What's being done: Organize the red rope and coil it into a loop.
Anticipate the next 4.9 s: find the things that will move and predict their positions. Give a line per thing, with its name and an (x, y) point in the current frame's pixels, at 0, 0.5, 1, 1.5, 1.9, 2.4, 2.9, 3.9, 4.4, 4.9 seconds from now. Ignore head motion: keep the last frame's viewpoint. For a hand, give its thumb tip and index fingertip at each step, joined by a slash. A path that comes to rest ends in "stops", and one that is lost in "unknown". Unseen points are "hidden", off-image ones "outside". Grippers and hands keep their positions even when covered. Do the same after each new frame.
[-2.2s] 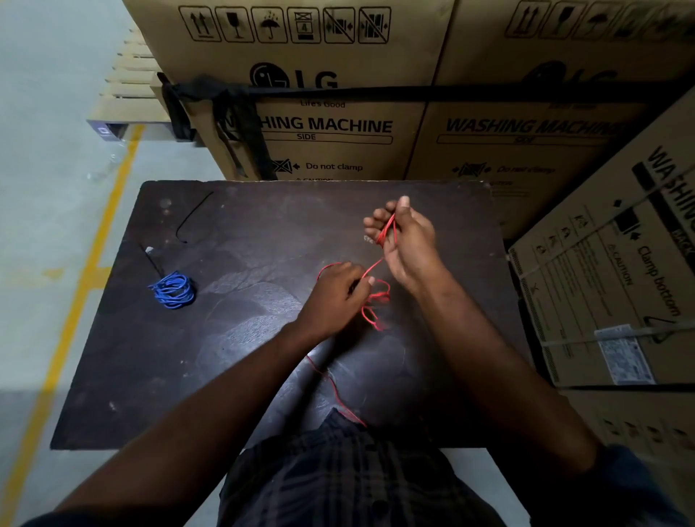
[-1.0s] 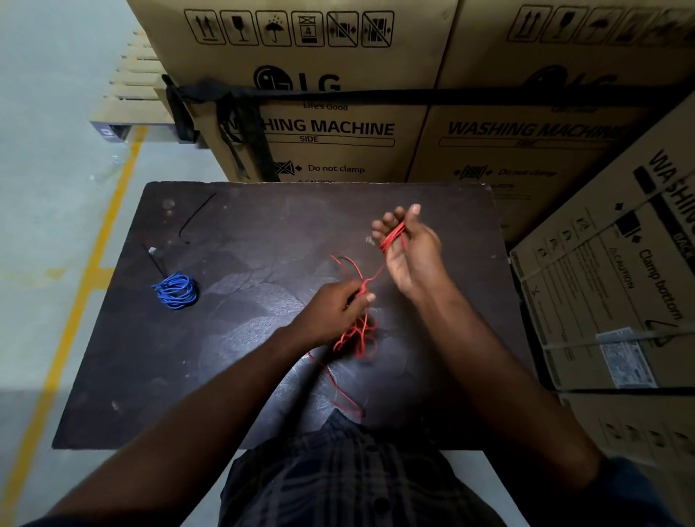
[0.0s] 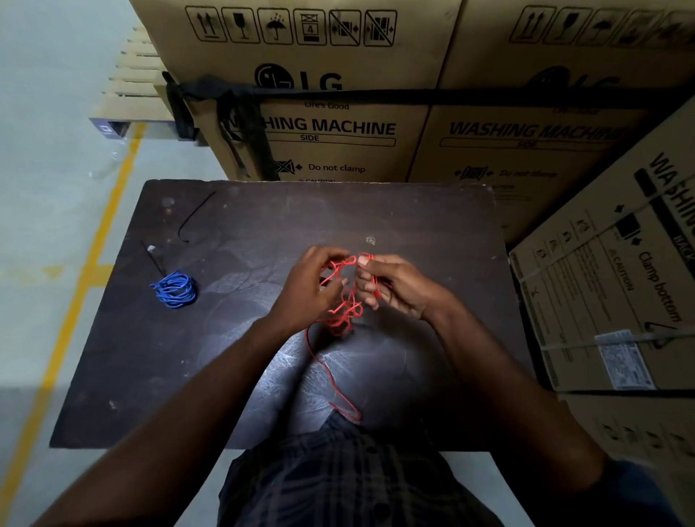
red rope: (345, 304) (353, 268) (335, 259) (325, 298) (323, 302) (353, 292) (357, 287) (340, 303) (345, 306) (346, 294)
left hand: (341, 280)/(345, 257) (329, 272)/(334, 276) (297, 255)/(307, 269) (293, 268)/(302, 283) (294, 283)/(298, 296) (366, 249)/(342, 217) (353, 256)/(359, 251) (362, 247)/(364, 228) (381, 248)/(380, 245) (348, 220)/(350, 224)
right hand: (357, 262)/(366, 277) (396, 237)/(406, 251) (406, 229)/(417, 245) (414, 203)/(425, 223) (406, 202)/(417, 220) (389, 218)/(398, 233) (430, 195)/(441, 210) (404, 220)/(414, 237) (411, 210)/(421, 226) (398, 222)/(406, 238)

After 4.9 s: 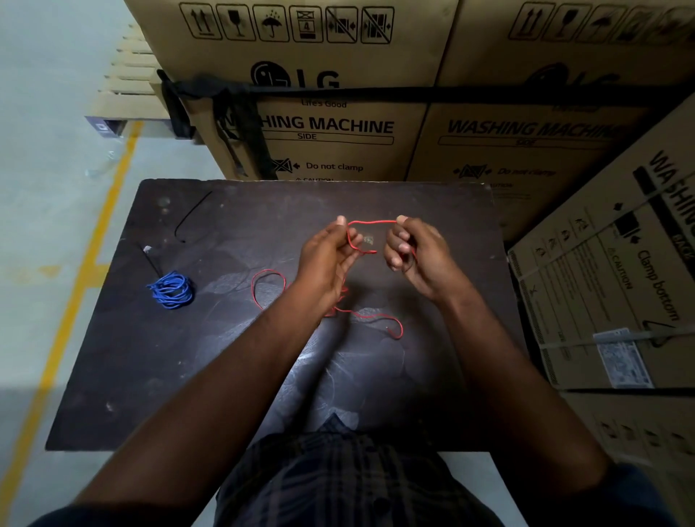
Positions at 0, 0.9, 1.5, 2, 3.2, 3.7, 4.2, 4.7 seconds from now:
red rope: (343, 296) (352, 298) (360, 277) (367, 292) (335, 311) (331, 300) (335, 299) (333, 311)
left hand: (345, 220)/(347, 225) (369, 247)/(381, 254) (345, 246)/(361, 239) (363, 261)/(352, 230) (337, 252)/(345, 262) (321, 251)/(327, 244) (356, 239)/(362, 250) (362, 237)/(366, 255)
right hand: (396, 222)/(404, 239) (417, 222)/(421, 244) (422, 226)/(420, 236) (365, 245)/(371, 262) (374, 267)/(381, 263) (389, 251)/(383, 258) (383, 243)/(378, 256) (375, 237)/(393, 256)

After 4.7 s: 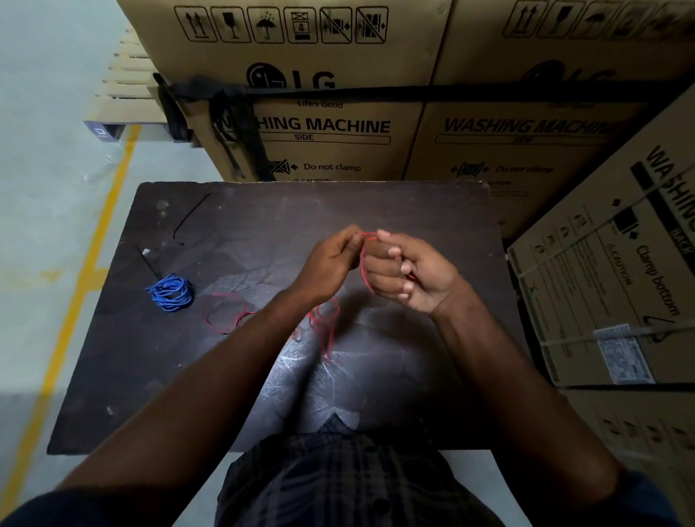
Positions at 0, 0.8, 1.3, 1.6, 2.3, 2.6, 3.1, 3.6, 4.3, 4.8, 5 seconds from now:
red rope: (331, 311) (359, 298) (349, 283) (358, 293) (375, 252) (363, 271) (392, 240) (373, 244) (335, 292) (364, 254) (378, 235)
left hand: (359, 236)/(363, 254) (363, 241)/(362, 252) (344, 223)/(355, 236) (354, 246)/(363, 260) (360, 242)/(358, 247) (357, 235)/(356, 245) (375, 272)/(365, 285) (361, 256)/(366, 271) (328, 236)/(334, 250) (355, 247)/(359, 253) (356, 244)/(369, 238)
right hand: (372, 236)/(389, 255) (381, 227)/(382, 247) (377, 217)/(385, 245) (410, 170)/(399, 184) (372, 252)/(372, 270) (367, 274)/(374, 292) (412, 193)/(404, 194) (374, 230)/(371, 241) (345, 270)/(352, 287) (379, 205)/(386, 215) (400, 192)/(405, 199)

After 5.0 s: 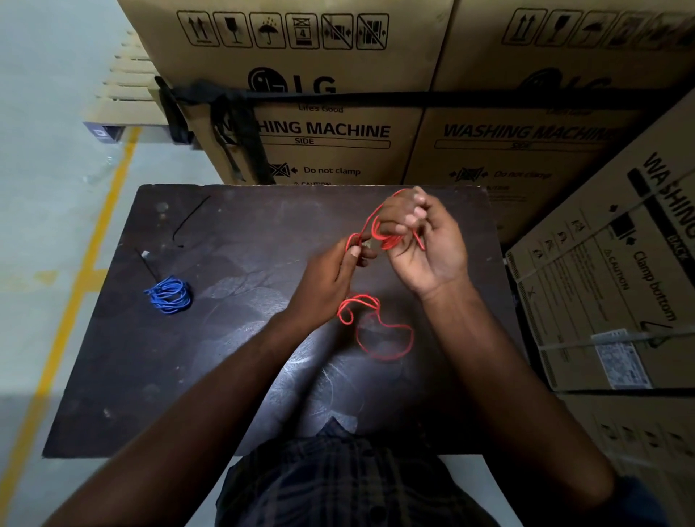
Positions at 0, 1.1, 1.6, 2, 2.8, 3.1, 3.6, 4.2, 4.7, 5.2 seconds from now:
red rope: (378, 239) (374, 229) (374, 240) (384, 233) (367, 248) (358, 275) (360, 287) (360, 273) (334, 246) (350, 239)
left hand: (355, 248)/(369, 242) (273, 281)/(289, 284) (370, 237)/(374, 215) (374, 251)/(382, 260) (351, 255)/(350, 262) (344, 250)/(344, 254) (349, 243)/(360, 247) (327, 238)/(344, 247) (277, 265)/(290, 273) (274, 278)/(284, 290)
right hand: (399, 197)/(404, 204) (482, 183)/(492, 190) (395, 203)/(403, 216) (404, 194)/(404, 190) (359, 249)/(355, 272) (352, 254)/(358, 285) (374, 224)/(387, 248) (382, 222)/(394, 243) (403, 214)/(416, 240) (414, 207)/(428, 234)

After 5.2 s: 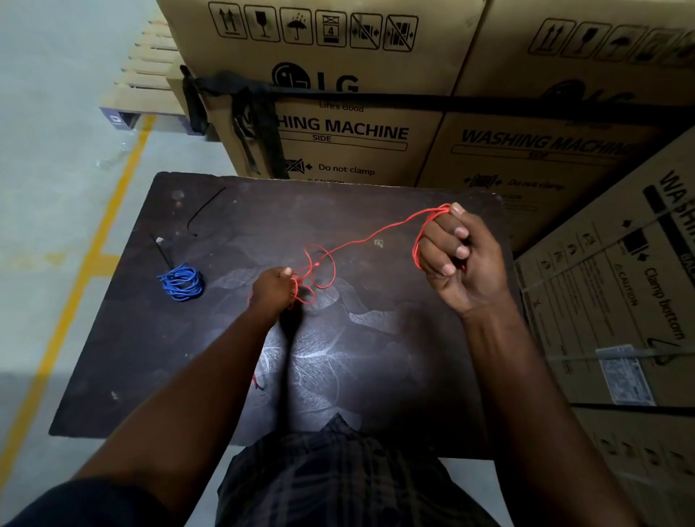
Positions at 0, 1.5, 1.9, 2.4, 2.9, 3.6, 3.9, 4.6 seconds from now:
red rope: (369, 237) (429, 221) (383, 267) (383, 255) (349, 281) (380, 291) (419, 275) (402, 277)
left hand: (288, 271)/(297, 284) (400, 280)/(402, 292) (369, 240)/(367, 247) (366, 253)/(374, 257) (331, 231)/(339, 243) (360, 245)/(367, 252) (386, 260)/(394, 266) (384, 256)/(390, 267)
right hand: (440, 208)/(453, 236) (447, 183)/(433, 182) (380, 252)/(369, 280) (402, 231)/(414, 260) (347, 282)/(372, 306) (396, 248)/(404, 277) (433, 241)/(430, 288) (407, 256)/(410, 279)

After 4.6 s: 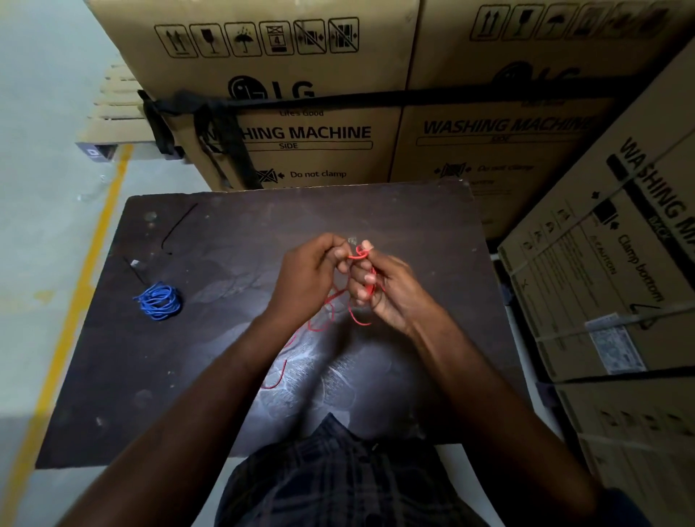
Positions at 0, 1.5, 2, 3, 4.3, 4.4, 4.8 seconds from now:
red rope: (361, 266) (332, 289) (391, 224) (329, 264) (321, 273) (336, 256) (356, 233)
left hand: (340, 248)/(347, 258) (304, 231)/(311, 241) (336, 285)/(336, 297) (325, 250)/(327, 267) (307, 259)/(318, 260) (304, 262)/(319, 266) (299, 264)/(308, 278)
right hand: (363, 245)/(367, 267) (335, 281)/(351, 306) (420, 183)/(408, 192) (352, 218)/(357, 253) (335, 240)/(348, 265) (355, 225)/(365, 247) (377, 198)/(383, 215)

